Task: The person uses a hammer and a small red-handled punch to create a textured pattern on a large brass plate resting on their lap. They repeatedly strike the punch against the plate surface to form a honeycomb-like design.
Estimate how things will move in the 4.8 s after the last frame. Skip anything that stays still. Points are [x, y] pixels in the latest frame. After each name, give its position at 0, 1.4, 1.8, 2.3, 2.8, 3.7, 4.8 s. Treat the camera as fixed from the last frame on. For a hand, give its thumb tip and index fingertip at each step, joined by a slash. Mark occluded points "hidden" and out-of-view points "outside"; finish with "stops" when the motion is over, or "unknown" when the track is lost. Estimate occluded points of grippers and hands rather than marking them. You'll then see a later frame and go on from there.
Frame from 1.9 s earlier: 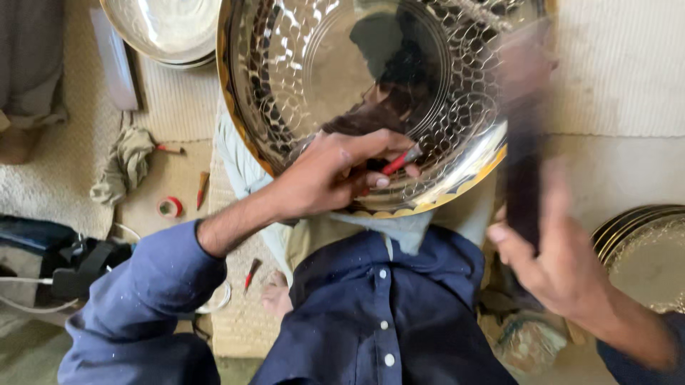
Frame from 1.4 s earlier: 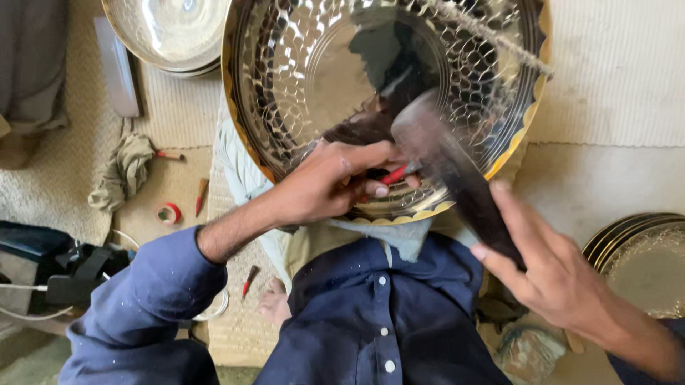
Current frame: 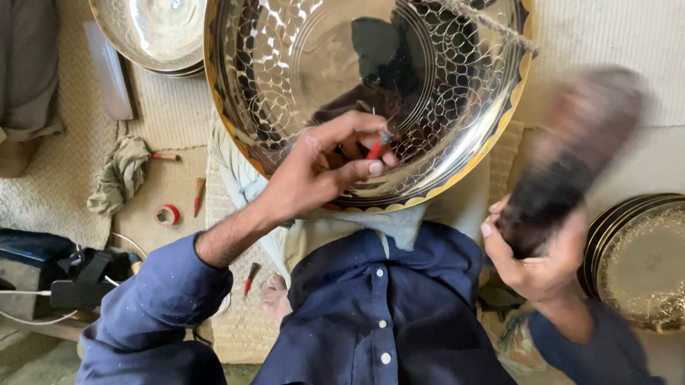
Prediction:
red-handled metal punch: [377, 148] [398, 161] [399, 159] [381, 138] [370, 133] stops
dark wooden paddle mallet: [567, 166] [511, 139] [550, 129] [508, 152] [546, 145] [453, 108] [449, 103]
left hand: [377, 168]/[388, 129] [398, 184]/[418, 131] [399, 183]/[417, 132] [383, 158]/[398, 113] [379, 152]/[369, 102] [383, 149]/[371, 113] [379, 152]/[374, 113]
right hand: [483, 223]/[544, 173] [519, 211]/[560, 132] [526, 213]/[563, 130] [523, 216]/[564, 155] [473, 201]/[507, 183] [530, 157]/[497, 92] [526, 150]/[491, 73]

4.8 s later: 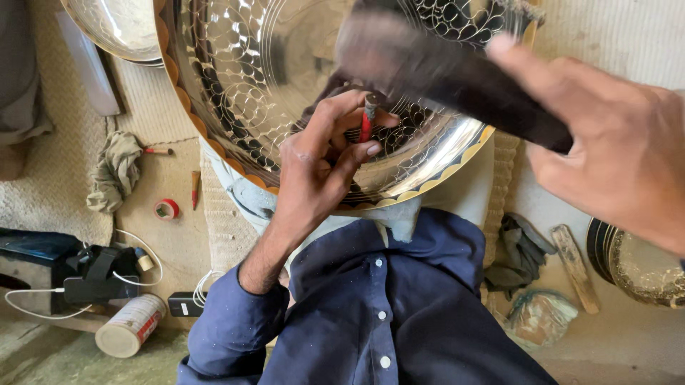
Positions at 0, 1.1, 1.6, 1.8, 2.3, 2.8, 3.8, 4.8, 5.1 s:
dark wooden paddle mallet: [452, 81] [452, 88] [454, 84] [565, 43] [526, 41] [528, 43] [534, 39] [472, 79] [467, 76]
right hand: [543, 133]/[501, 43] [553, 132]/[505, 59] [552, 133]/[499, 50] [530, 117]/outside [542, 111]/outside [544, 125]/outside [537, 122]/[517, 9] [564, 132]/[534, 53] [549, 153]/[524, 67]

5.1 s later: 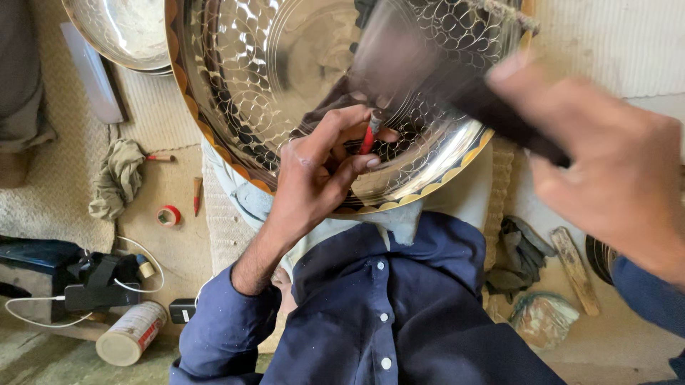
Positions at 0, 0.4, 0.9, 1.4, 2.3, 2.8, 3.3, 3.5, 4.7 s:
red-handled metal punch: [369, 138] [371, 136] [371, 138] [369, 145] [353, 132] [355, 131] [358, 133] stops
dark wooden paddle mallet: [458, 83] [505, 76] [465, 82] [448, 115] [468, 126] [568, 99] [508, 81] [614, 74] [447, 85]
left hand: [372, 160]/[369, 110] [372, 161]/[371, 111] [371, 162]/[370, 112] [370, 163]/[373, 113] [360, 154]/[362, 109] [363, 153]/[355, 105] [364, 153]/[356, 106] [364, 148]/[359, 104] [362, 149]/[364, 107]
right hand: [539, 155]/[510, 74] [514, 153]/[545, 59] [530, 147]/[517, 69] [556, 156]/[498, 96] [508, 174]/[511, 118] [485, 173]/[537, 140] [530, 161]/[525, 117] [535, 137]/[570, 67] [521, 155]/[505, 73]

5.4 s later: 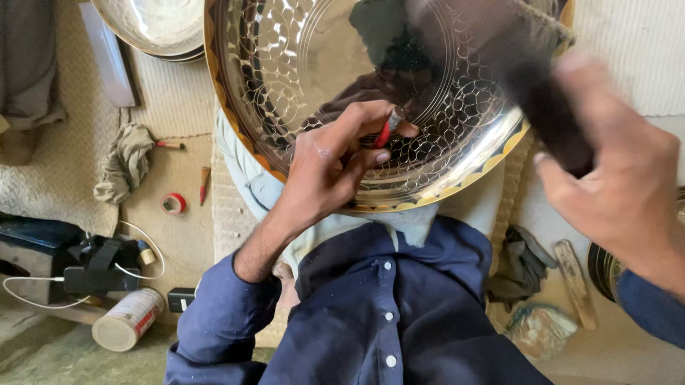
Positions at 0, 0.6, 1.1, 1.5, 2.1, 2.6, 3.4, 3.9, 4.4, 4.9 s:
red-handled metal punch: [385, 133] [375, 131] [373, 131] [368, 109] [386, 118] [389, 127] [392, 126] [392, 128] [376, 101] [411, 130]
dark wooden paddle mallet: [519, 73] [634, 134] [507, 78] [593, 147] [637, 164] [467, 115] [564, 91] [561, 93] [554, 116] [608, 163]
left hand: [379, 154]/[387, 112] [373, 148]/[377, 107] [373, 148]/[376, 111] [375, 129]/[369, 83] [387, 138]/[393, 96] [393, 141]/[401, 99] [391, 142]/[402, 103] [391, 146]/[402, 103] [383, 127]/[388, 86] [406, 157]/[420, 105]
right hand: [537, 160]/[518, 84] [560, 138]/[580, 130] [538, 154]/[518, 78] [498, 178]/[558, 144] [549, 175]/[606, 150] [554, 166]/[526, 106] [530, 159]/[562, 87] [532, 161]/[573, 84] [518, 176]/[582, 125] [511, 202]/[579, 177]

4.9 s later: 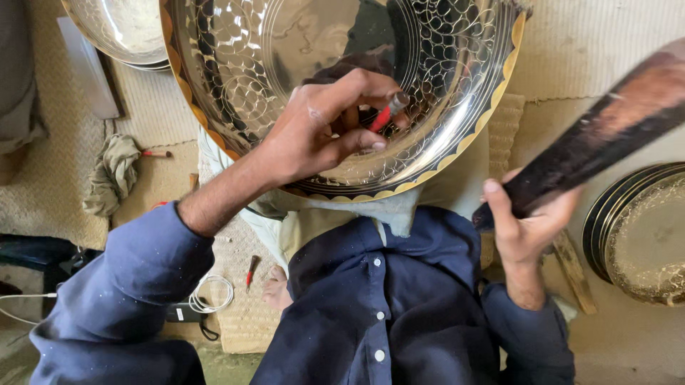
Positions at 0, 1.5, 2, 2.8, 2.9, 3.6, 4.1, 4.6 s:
red-handled metal punch: [383, 117] [392, 119] [392, 119] [388, 124] [389, 125] [390, 132] [384, 136] [375, 116]
dark wooden paddle mallet: [589, 139] [572, 67] [515, 71] [488, 84] [531, 72] [501, 130] [481, 140] [494, 101]
left hand: [382, 145]/[390, 90] [388, 144]/[396, 101] [385, 145]/[400, 96] [383, 144]/[400, 99] [383, 147]/[401, 100] [381, 151]/[401, 108] [376, 147]/[401, 113] [375, 137]/[385, 87]
right hand: [496, 186]/[562, 156] [513, 141]/[569, 56] [518, 139]/[554, 61] [527, 150]/[555, 70] [527, 143]/[576, 67] [543, 170]/[558, 119] [549, 168]/[536, 128] [549, 138]/[571, 98]

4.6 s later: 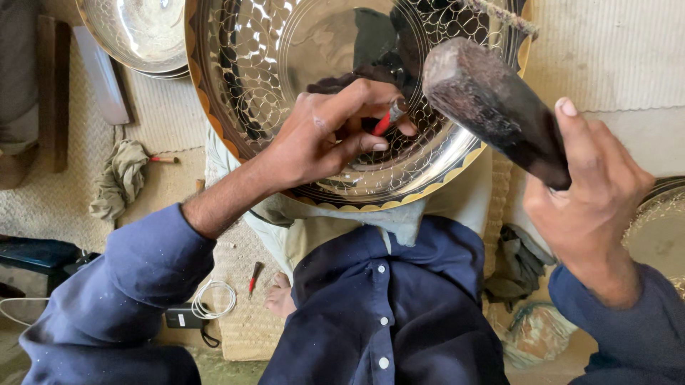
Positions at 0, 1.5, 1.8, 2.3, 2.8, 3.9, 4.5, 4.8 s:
red-handled metal punch: [384, 123] [385, 126] [387, 128] [389, 128] [388, 131] [393, 129] [383, 103] [406, 130]
dark wooden paddle mallet: [498, 112] [462, 105] [518, 87] [463, 106] [462, 113] [519, 82] [598, 177] [606, 199]
left hand: [382, 143]/[395, 95] [384, 143]/[399, 101] [385, 145]/[398, 106] [383, 146]/[397, 110] [385, 150]/[403, 104] [384, 150]/[397, 109] [387, 133]/[388, 84] [398, 154]/[421, 106]
right hand: [550, 149]/[572, 111] [544, 136]/[527, 89] [523, 158]/[563, 79] [533, 152]/[523, 101] [527, 152]/[519, 99] [523, 156]/[566, 85] [489, 188]/[550, 165] [514, 202]/[585, 176]

